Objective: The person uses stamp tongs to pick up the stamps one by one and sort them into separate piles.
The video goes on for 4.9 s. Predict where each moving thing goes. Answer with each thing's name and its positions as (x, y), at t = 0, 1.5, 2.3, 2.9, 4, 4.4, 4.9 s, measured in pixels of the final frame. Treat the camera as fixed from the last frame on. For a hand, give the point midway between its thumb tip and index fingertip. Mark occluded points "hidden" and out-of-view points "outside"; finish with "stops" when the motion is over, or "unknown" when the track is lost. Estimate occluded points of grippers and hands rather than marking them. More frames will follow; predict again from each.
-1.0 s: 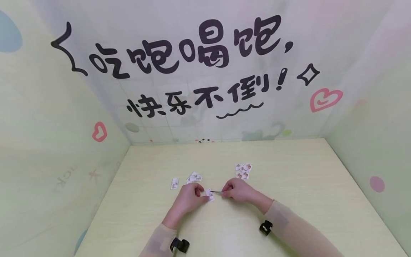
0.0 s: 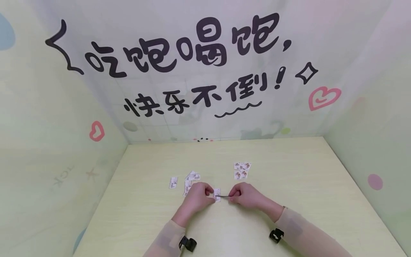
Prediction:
small white and purple stamp: (217, 195) (240, 188) (256, 191) stops
dark metal stamp tongs: (225, 196) (251, 190) (266, 194) (269, 194) stops
silver stamp tongs: hidden (191, 191) (181, 191) stops
left hand: (208, 196) (188, 190) (178, 191) stops
right hand: (223, 199) (247, 191) (263, 195) (266, 195) (269, 195) stops

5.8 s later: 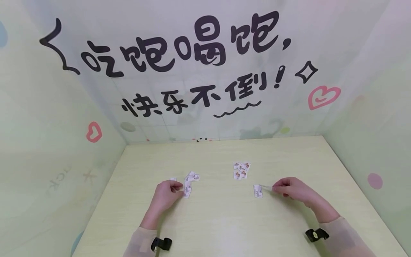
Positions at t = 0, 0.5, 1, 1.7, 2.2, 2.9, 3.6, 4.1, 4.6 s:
small white and purple stamp: (187, 185) (187, 185) (187, 185) (187, 185) (187, 185) (187, 185) (187, 186) (200, 190) (208, 190)
dark metal stamp tongs: (269, 188) (257, 182) (230, 182) (201, 186) (199, 186) (198, 186) (197, 186) (212, 189) (219, 191)
silver stamp tongs: (180, 189) (182, 183) (182, 185) (182, 188) (182, 188) (183, 188) (182, 188) (193, 188) (202, 191)
left hand: (177, 189) (180, 185) (180, 187) (179, 188) (179, 188) (179, 188) (179, 188) (191, 187) (198, 190)
right hand: (266, 189) (254, 183) (227, 184) (198, 187) (195, 188) (194, 188) (193, 187) (208, 191) (216, 193)

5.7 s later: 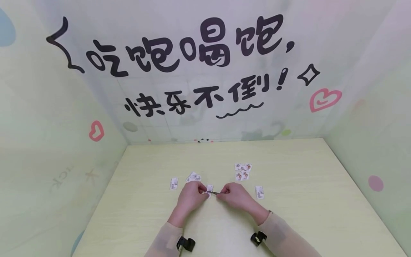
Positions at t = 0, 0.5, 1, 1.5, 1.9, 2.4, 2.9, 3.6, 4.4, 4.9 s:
small white and purple stamp: (210, 191) (212, 194) (215, 199) (215, 199) (215, 199) (215, 199) (216, 199) (220, 194) (248, 190) (262, 188)
dark metal stamp tongs: (217, 193) (219, 195) (224, 197) (225, 199) (224, 198) (225, 198) (224, 198) (229, 194) (258, 192) (273, 191)
silver stamp tongs: (205, 192) (207, 191) (209, 198) (209, 198) (209, 197) (209, 198) (209, 198) (187, 187) (185, 192) (185, 192)
left hand: (201, 193) (204, 193) (207, 198) (207, 198) (207, 198) (207, 199) (207, 199) (186, 188) (183, 191) (183, 192)
right hand: (212, 196) (217, 198) (221, 200) (220, 201) (219, 200) (220, 200) (220, 200) (226, 196) (255, 195) (270, 194)

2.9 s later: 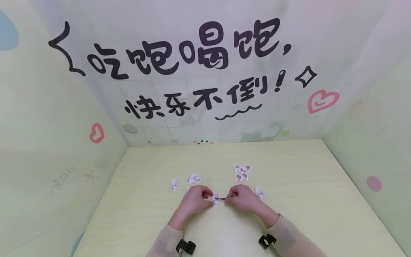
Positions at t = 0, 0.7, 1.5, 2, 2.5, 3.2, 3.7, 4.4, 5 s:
small white and purple stamp: (215, 200) (219, 195) (247, 191) (261, 189) (264, 189) stops
dark metal stamp tongs: (223, 198) (229, 195) (257, 193) (271, 192) (275, 192) (273, 193) (276, 191) (279, 194) (255, 186)
silver stamp tongs: (209, 199) (187, 188) (185, 193) stops
left hand: (206, 200) (186, 189) (182, 192) stops
right hand: (220, 201) (225, 197) (254, 195) (269, 194) (271, 194) (271, 196) (273, 194) (275, 196) (250, 189)

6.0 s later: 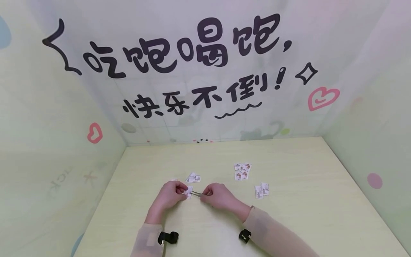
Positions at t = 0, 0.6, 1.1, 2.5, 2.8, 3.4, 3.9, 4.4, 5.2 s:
small white and purple stamp: (189, 192) (189, 193) (202, 199) (202, 199) (202, 199) (202, 200) (202, 200) (203, 199) (213, 193)
dark metal stamp tongs: (199, 194) (198, 195) (212, 200) (211, 198) (211, 199) (211, 200) (211, 200) (212, 200) (222, 194)
silver stamp tongs: (184, 192) (185, 192) (197, 198) (197, 198) (197, 198) (197, 198) (197, 198) (197, 197) (181, 184)
left hand: (181, 193) (181, 192) (194, 198) (194, 198) (195, 199) (195, 199) (195, 199) (196, 198) (179, 184)
right hand: (195, 197) (195, 197) (209, 201) (208, 201) (209, 201) (208, 202) (208, 202) (209, 201) (219, 195)

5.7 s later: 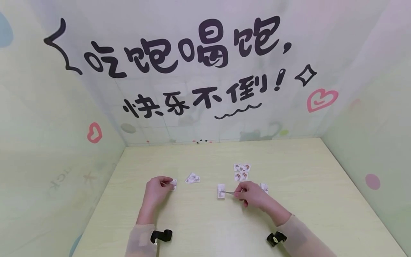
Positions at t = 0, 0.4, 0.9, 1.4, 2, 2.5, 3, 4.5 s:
small white and purple stamp: (221, 191) (225, 192) (234, 191) (253, 195) (263, 195) stops
dark metal stamp tongs: (231, 193) (235, 194) (244, 194) (263, 199) (275, 201) (277, 202) (276, 203) (277, 199)
right hand: (228, 195) (233, 197) (241, 197) (260, 202) (271, 203) (274, 204) (274, 205) (275, 201)

